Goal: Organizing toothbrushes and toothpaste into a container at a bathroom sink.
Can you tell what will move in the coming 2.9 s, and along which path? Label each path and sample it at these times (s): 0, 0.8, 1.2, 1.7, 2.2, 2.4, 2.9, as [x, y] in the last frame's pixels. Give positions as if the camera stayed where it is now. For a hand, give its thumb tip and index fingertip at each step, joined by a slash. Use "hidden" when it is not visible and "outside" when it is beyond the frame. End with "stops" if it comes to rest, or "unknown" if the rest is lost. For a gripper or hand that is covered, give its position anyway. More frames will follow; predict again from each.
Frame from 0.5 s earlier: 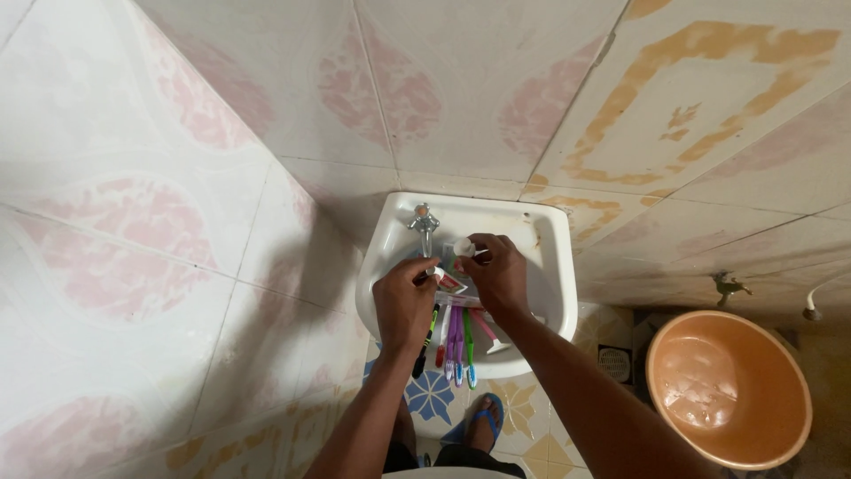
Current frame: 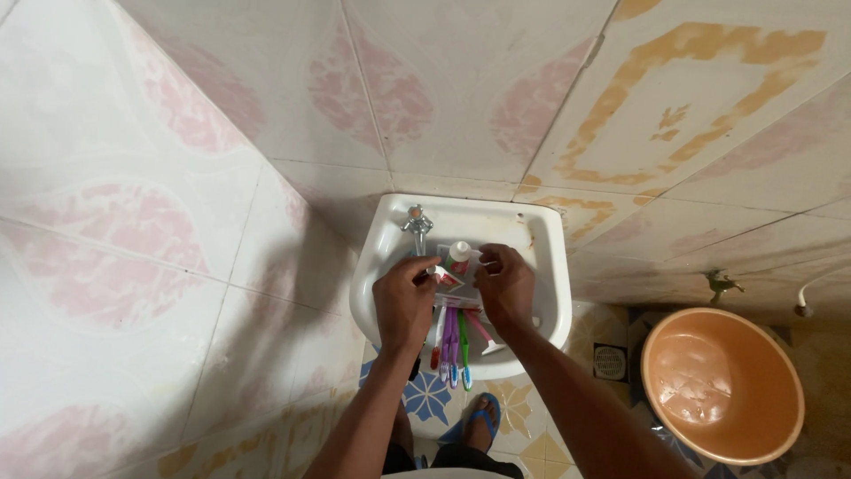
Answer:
red toothpaste tube with small white cap: [445, 277] [481, 262] [482, 260] [478, 279] stops
left hand: [437, 277]/[438, 257] [454, 270]/[458, 252] [458, 271]/[456, 241] [452, 276]/[458, 245] [456, 280]/[450, 253] stops
right hand: [479, 270]/[481, 250] [482, 271]/[488, 255] [479, 265]/[491, 258] [484, 274]/[490, 260] [483, 281]/[485, 264] [478, 279]/[483, 275] [486, 270]/[489, 272]

